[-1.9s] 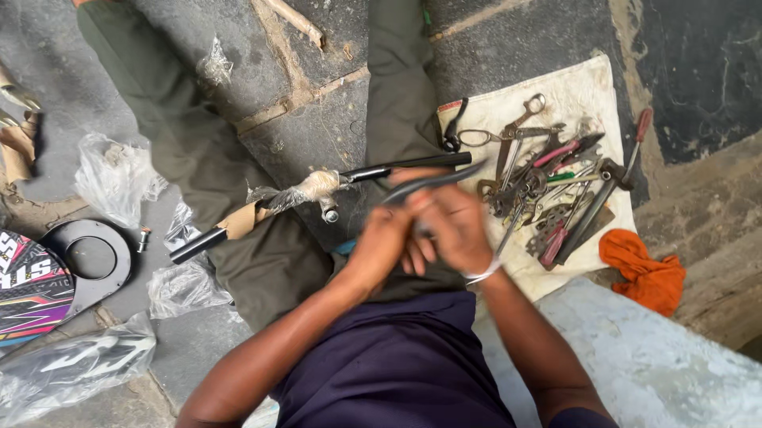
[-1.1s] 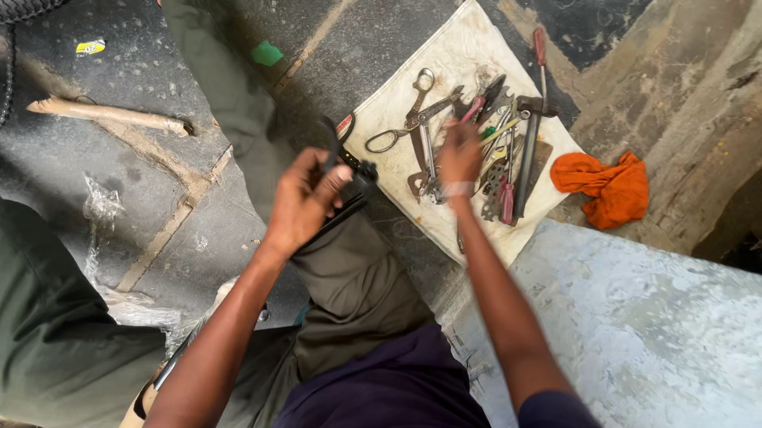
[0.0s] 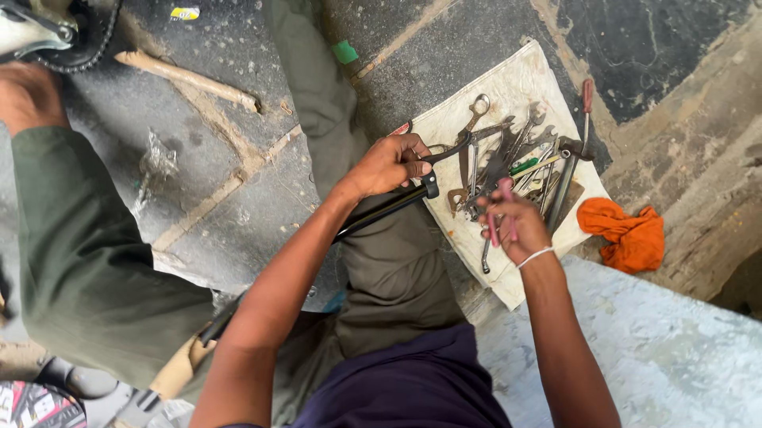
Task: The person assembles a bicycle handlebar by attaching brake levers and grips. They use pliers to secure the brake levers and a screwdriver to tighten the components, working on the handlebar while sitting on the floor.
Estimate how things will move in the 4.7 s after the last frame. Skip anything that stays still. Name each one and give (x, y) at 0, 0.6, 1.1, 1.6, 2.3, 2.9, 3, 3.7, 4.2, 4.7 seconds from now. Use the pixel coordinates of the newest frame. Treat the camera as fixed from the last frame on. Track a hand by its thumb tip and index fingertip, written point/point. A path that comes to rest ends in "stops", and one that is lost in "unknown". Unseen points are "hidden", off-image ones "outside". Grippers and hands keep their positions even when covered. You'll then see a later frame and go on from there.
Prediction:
black brake lever: (429, 166) (427, 157) (417, 150) (412, 156) (396, 160) (394, 161) (394, 160) (407, 154) (365, 192) (364, 182)
pink-handled pliers: (500, 208) (486, 231) (468, 217) (521, 200) (449, 224) (450, 227) (506, 187) (440, 206) stops
left hand: (433, 166)/(428, 164) (428, 159)/(422, 153) (415, 154)/(409, 145) (405, 158)/(401, 149) (394, 167)/(384, 160) (389, 170)/(374, 161) (389, 170)/(375, 162) (400, 167)/(398, 154) (357, 201)/(356, 184) (354, 190)/(351, 175)
right hand: (496, 203)/(499, 190) (473, 245)/(483, 220) (466, 234)/(477, 199) (478, 206)/(479, 207) (471, 205)/(477, 196) (479, 200)/(490, 175) (484, 195)/(493, 176) (430, 191)/(444, 181) (510, 179)/(525, 171) (503, 171)/(521, 158)

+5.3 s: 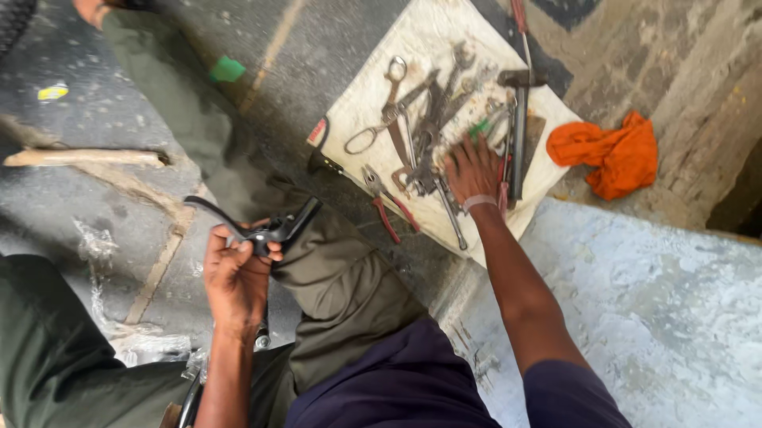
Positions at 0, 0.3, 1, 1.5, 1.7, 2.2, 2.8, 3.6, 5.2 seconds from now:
black brake lever: (260, 234) (257, 230) (260, 252) (233, 287) (267, 312) (226, 349) (223, 373) (224, 348) hidden
black handlebar with stem: (260, 327) (260, 327) (260, 327) (260, 327) (260, 327) (260, 327) (260, 327) (260, 327) outside
metal Allen key: hidden hidden hidden hidden hidden (318, 298) (295, 331) (305, 344) hidden
left hand: (248, 245)/(241, 230) (251, 240)/(244, 228) (254, 270)/(243, 247) (256, 301)/(231, 281) (261, 341)/(254, 335) (242, 361)/(212, 344) (231, 387)/(203, 368) (217, 362)/(194, 334) unknown
right hand: (444, 149)/(450, 132) (432, 169)/(434, 154) (426, 174)/(413, 161) (427, 174)/(412, 164) (417, 169)/(403, 159) (337, 301)/(329, 300) (311, 326)/(311, 344) (311, 364)/(309, 356) unknown

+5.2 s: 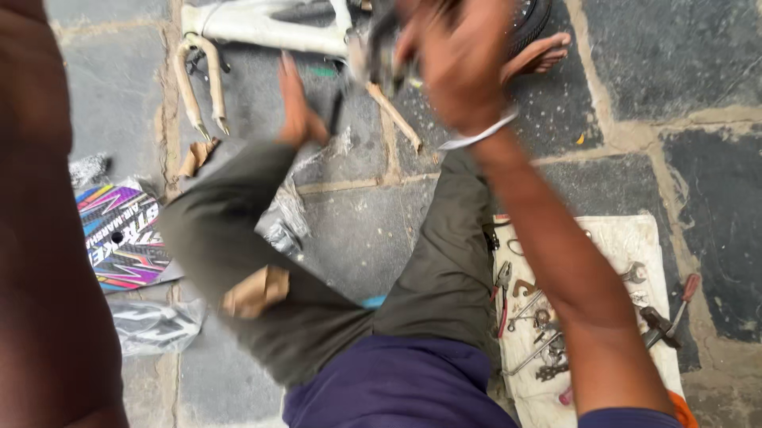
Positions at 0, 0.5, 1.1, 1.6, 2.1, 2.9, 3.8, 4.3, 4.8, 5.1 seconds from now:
black brake lever: hidden (204, 63) (310, 138) (306, 130) (323, 115) (317, 130) (331, 113) (306, 103) (318, 89) (343, 71)
pink-handled pliers: (501, 294) hidden hidden hidden hidden hidden (410, 79) (418, 147) (401, 208) (401, 208)
black handlebar with stem: (381, 53) (347, 152) (361, 156) (357, 154) (365, 147) (347, 167) (372, 131) (350, 126) (371, 144) (376, 135)
left hand: outside (243, 76)/(215, 44) (325, 136)/(302, 123) (327, 122)/(302, 117) (339, 115)/(327, 93) (330, 145)/(314, 99) (340, 121)/(315, 113) (322, 103)/(301, 106) (334, 103)/(343, 64) (342, 86)/(373, 74)
right hand: outside (308, 140)/(317, 127) (328, 138)/(326, 117) (334, 130)/(328, 110) (341, 138)/(330, 96) (497, 293)/(499, 298) (400, 102)/(378, 43) (412, 171)/(418, 133) (317, 138)/(325, 115) (332, 122)/(336, 114)

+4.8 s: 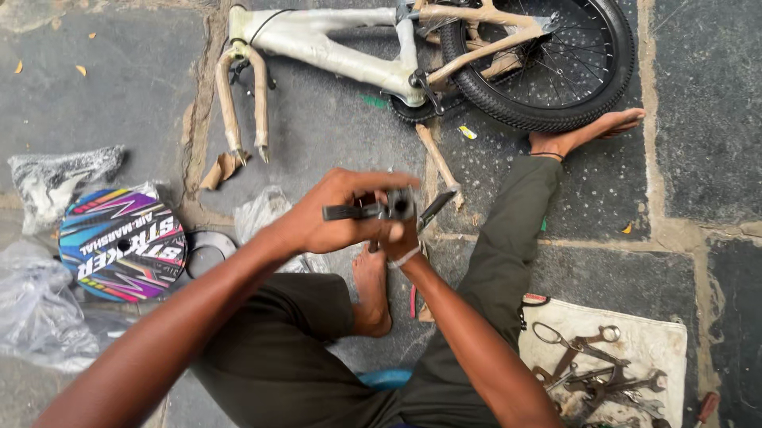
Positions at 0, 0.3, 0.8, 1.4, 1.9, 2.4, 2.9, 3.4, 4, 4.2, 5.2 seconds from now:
black brake lever: (381, 209) (411, 183) (661, 196) hidden hidden (413, 221) (409, 234) (404, 248) (440, 253) (436, 257) hidden
black brake lever: (525, 308) (525, 308) (525, 308) (525, 308) (525, 308) (525, 308) (525, 308) (545, 306) (570, 303) (602, 266) (466, 265)
black handlebar with stem: (407, 216) (413, 202) (431, 209) (378, 297) (389, 298) (327, 238) (356, 231) (356, 229) (403, 237) (413, 241) (378, 274)
left hand: (398, 234)/(415, 183) (409, 210)/(442, 188) (427, 229)/(408, 197) (365, 286)/(374, 279) (391, 285)/(394, 286) (330, 229)/(331, 231) (369, 239)/(360, 221) (328, 206)/(315, 186) (379, 201)/(372, 189) (430, 229)/(425, 217) (431, 271)/(440, 228)
right hand: (353, 211)/(367, 186) (374, 196)/(378, 186) (564, 180)/(524, 192) (499, 396)/(473, 345) (449, 372)/(442, 315) (452, 369)/(471, 335) (446, 321)/(455, 299) (517, 303)/(526, 290) (553, 300)/(565, 289) (593, 282)/(604, 246) (478, 252)/(476, 236)

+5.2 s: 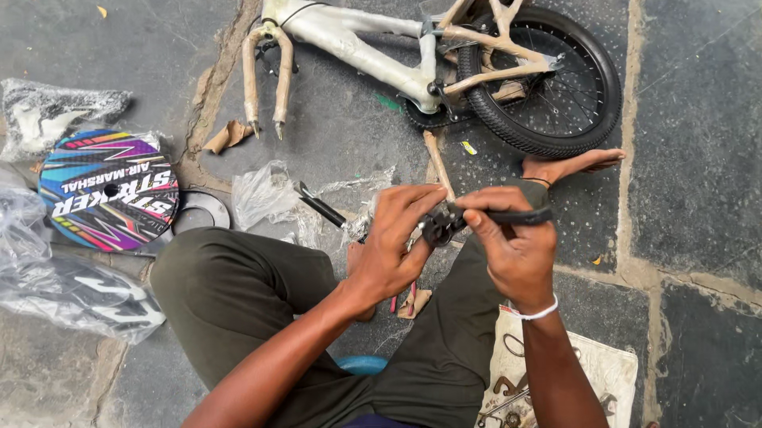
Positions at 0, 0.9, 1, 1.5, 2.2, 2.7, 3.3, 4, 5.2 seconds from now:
black brake lever: (458, 219) (456, 182) (452, 179) (458, 171) (453, 174) (467, 179) (464, 178) (469, 188) (450, 171)
pink-handled pliers: (405, 297) (405, 299) (416, 285) (495, 278) (494, 232) (525, 244) (509, 250) (533, 251) (462, 234)
black handlebar with stem: (375, 226) (384, 206) (382, 200) (373, 190) (373, 198) (381, 196) (382, 194) (383, 207) (387, 201)
left hand: (422, 233)/(439, 189) (451, 216)/(430, 174) (448, 217)/(423, 173) (458, 226)/(439, 171) (448, 211)/(427, 167) (460, 228)/(445, 178) (462, 222)/(444, 174) (457, 224)/(445, 179) (423, 201)/(418, 160)
right hand: (468, 213)/(468, 200) (402, 257)/(401, 251) (407, 250)/(403, 242) (464, 316)/(475, 283) (493, 274)/(504, 213) (518, 277)/(553, 229) (507, 284)/(534, 241) (544, 282)/(545, 247) (482, 273)/(483, 222)

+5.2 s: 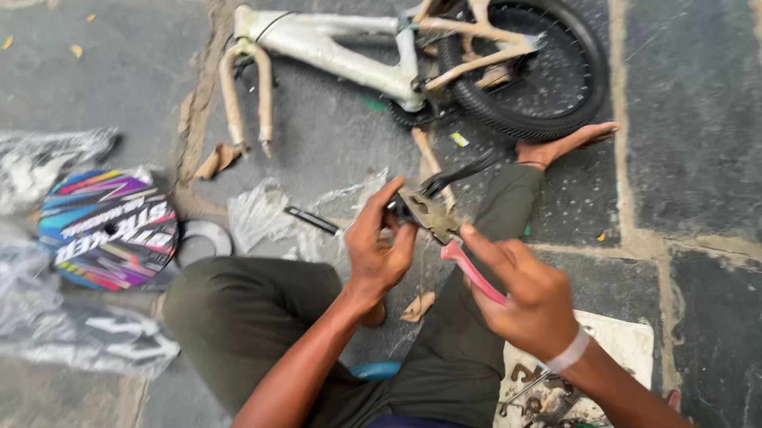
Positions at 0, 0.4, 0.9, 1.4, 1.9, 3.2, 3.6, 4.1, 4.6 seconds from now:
black brake lever: hidden hidden hidden hidden (391, 236) (447, 196) (545, 195) (493, 190) (449, 191)
black brake lever: (431, 188) (422, 188) (425, 187) (416, 175) (403, 180) (379, 107) (346, 131) (325, 171) (325, 177)
pink-handled pliers: (451, 245) (487, 219) (526, 250) (429, 206) (489, 205) (457, 246) (457, 246) (457, 246) hidden
black handlebar with stem: (375, 220) (376, 218) (376, 219) (373, 211) (371, 210) (391, 188) (431, 193) (406, 205) (390, 203)
left hand: (411, 215)/(400, 177) (399, 207)/(380, 174) (397, 209)/(383, 183) (390, 205)/(373, 180) (375, 203)/(362, 178) (377, 133)/(359, 120) (347, 143)/(348, 141) (332, 168)/(330, 183) (82, 308)/(78, 303)
right hand: (475, 281)/(469, 234) (481, 283)/(487, 234) (478, 270)/(476, 246) (442, 256)/(443, 251) (472, 260)/(471, 239) (407, 217)/(382, 209) (416, 187)/(412, 192) (398, 199)/(397, 201) (397, 193)/(400, 206)

